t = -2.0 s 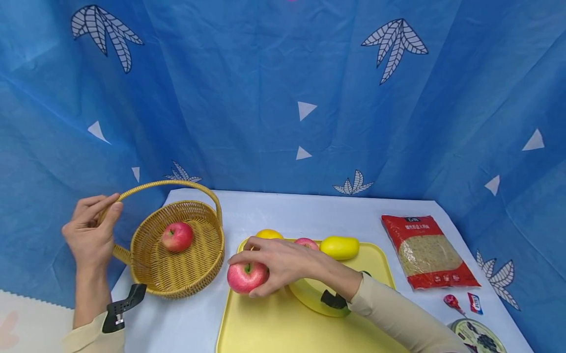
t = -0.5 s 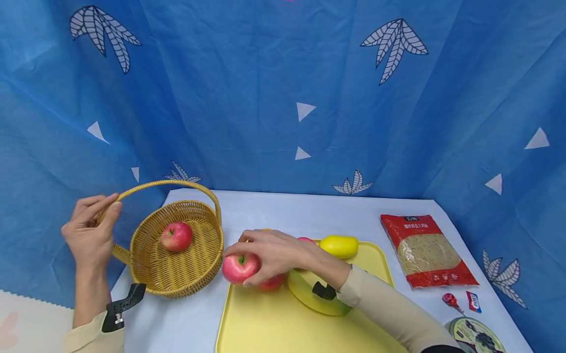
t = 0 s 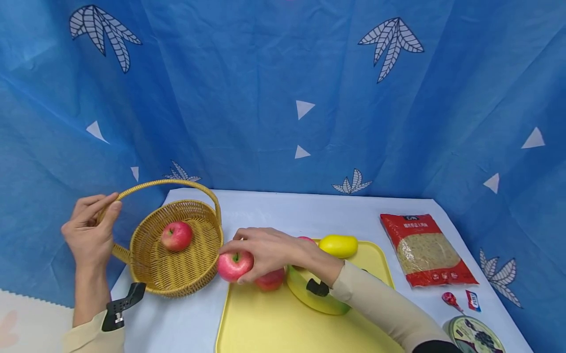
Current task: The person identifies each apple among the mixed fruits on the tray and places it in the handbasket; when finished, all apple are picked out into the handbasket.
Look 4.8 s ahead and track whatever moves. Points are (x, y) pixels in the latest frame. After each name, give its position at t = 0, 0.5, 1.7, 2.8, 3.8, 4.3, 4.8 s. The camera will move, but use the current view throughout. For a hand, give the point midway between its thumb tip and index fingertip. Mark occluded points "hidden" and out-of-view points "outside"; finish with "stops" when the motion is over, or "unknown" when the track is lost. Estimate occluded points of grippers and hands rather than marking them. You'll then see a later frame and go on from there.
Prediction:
red apple: (235, 265) (225, 262) (212, 253) (200, 250) (194, 243) (189, 242) (189, 241)
right hand: (225, 272) (215, 269) (202, 260) (191, 257) (184, 249) (180, 246) (181, 244)

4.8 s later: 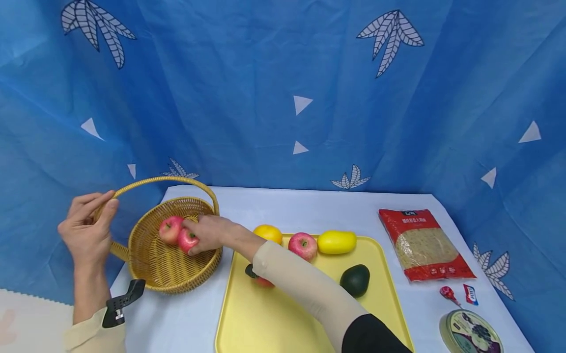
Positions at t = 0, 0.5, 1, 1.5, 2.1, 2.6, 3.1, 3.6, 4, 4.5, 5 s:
red apple: (188, 239) (185, 235) (184, 235) (184, 235) (187, 231) (187, 231) (188, 228) stops
right hand: (180, 242) (177, 238) (177, 236) (177, 236) (180, 232) (180, 231) (183, 227) (181, 230) (181, 236) (186, 245) (197, 256)

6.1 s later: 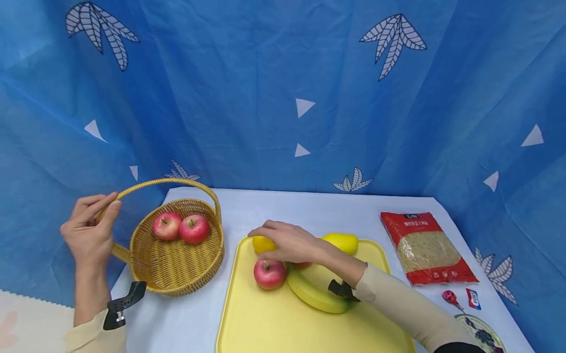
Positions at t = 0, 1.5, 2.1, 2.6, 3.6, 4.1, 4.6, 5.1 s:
red apple: (302, 262) (302, 262) (300, 249) stops
right hand: (251, 250) (291, 247) (296, 251) (297, 254) stops

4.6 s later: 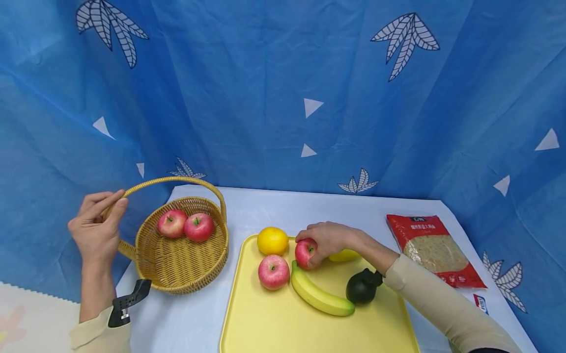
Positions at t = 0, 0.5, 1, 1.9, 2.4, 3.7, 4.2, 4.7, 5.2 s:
red apple: (308, 252) (307, 253) (305, 252) (301, 250) (299, 252) (293, 248) (288, 247) (283, 247) (277, 245)
right hand: (303, 258) (302, 257) (298, 256) (293, 254) (292, 255) (284, 251) (280, 248) (275, 248) (268, 249)

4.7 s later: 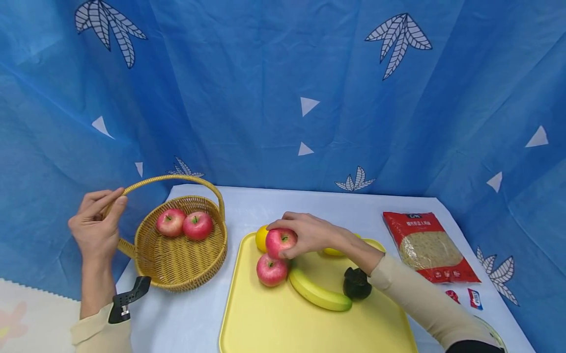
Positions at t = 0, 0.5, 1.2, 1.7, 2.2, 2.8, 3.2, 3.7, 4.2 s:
red apple: (281, 243) (276, 241) (264, 241) (255, 241) (245, 241) (226, 242) (217, 245) (205, 245) (199, 246)
right hand: (273, 244) (267, 245) (254, 245) (246, 245) (235, 244) (215, 246) (205, 248) (193, 249) (188, 250)

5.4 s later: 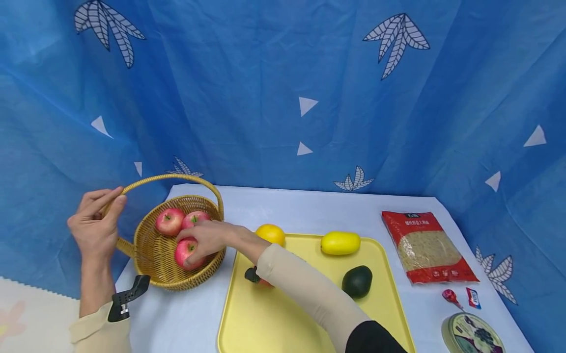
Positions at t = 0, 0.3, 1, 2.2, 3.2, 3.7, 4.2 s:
red apple: (188, 253) (187, 256) (181, 260) (167, 265) stops
right hand: (177, 257) (176, 258) (170, 263) (170, 259) (174, 265) (186, 275) (215, 270)

